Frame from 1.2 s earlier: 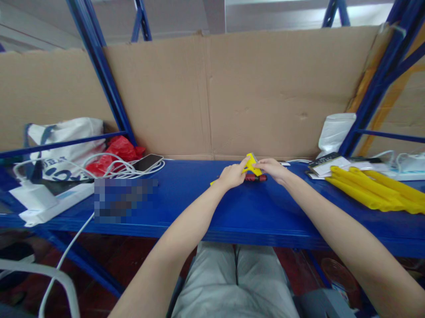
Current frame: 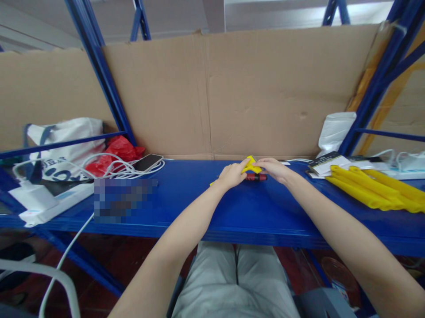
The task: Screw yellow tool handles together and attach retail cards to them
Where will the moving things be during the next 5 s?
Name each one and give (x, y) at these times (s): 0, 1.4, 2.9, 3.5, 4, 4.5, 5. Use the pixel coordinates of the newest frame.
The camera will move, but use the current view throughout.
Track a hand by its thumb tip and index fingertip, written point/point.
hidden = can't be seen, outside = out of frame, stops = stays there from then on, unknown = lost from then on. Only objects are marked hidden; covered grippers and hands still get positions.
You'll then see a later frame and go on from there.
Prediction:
thin metal scraper blade: hidden hidden hidden (276, 166) (265, 161) (252, 159) (247, 153)
left hand: (244, 173)/(249, 158) (244, 172)/(245, 170) (244, 171)/(244, 169) (244, 170)/(244, 168) (245, 170)/(245, 169) (247, 169)/(247, 169) (248, 170)/(248, 168)
right hand: (251, 164)/(253, 167) (288, 170)/(285, 167) (279, 169)/(278, 171) (279, 171)/(275, 172) (262, 164)/(261, 162) (254, 164)/(256, 161) (254, 163)/(255, 160)

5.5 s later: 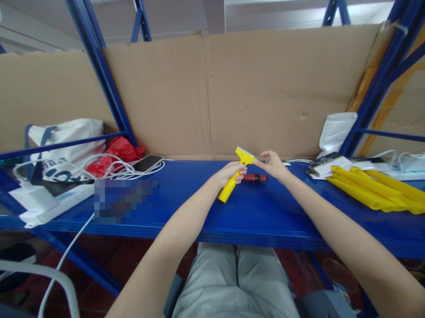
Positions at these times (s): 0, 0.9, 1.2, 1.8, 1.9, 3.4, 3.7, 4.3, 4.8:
yellow T-shaped scraper handle: (234, 176) (231, 174) (231, 174) (229, 177) (229, 177) (224, 176) (224, 174) (224, 171) (223, 170)
red and black screwdriver: (252, 178) (249, 174) (252, 163) (270, 152) (270, 152) (261, 154) (259, 152) (261, 150) (259, 147)
left hand: (247, 169)/(244, 166) (239, 165)/(237, 163) (238, 165)/(236, 163) (237, 169)/(236, 167) (236, 169)/(236, 167) (232, 167)/(231, 165) (231, 166)/(229, 164) (231, 160)/(230, 160) (231, 158)/(228, 159)
right hand: (253, 161)/(259, 155) (253, 178)/(258, 178) (259, 153)/(263, 158) (284, 135)/(287, 143) (285, 135)/(287, 143) (274, 142)/(276, 147) (274, 142)/(274, 147) (279, 140)/(280, 145) (277, 140)/(276, 140)

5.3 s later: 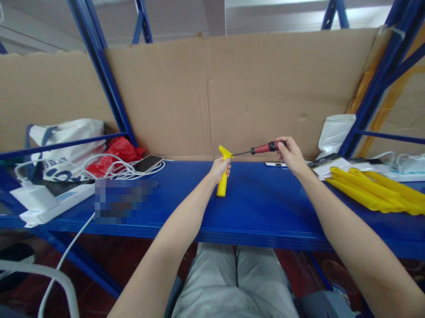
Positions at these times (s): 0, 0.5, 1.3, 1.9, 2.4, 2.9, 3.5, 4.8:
right hand: (276, 142)/(276, 141) (277, 142)/(279, 141) (283, 135)/(281, 142) (280, 139)/(281, 140) (278, 140)/(281, 141) (284, 135)/(280, 142) stops

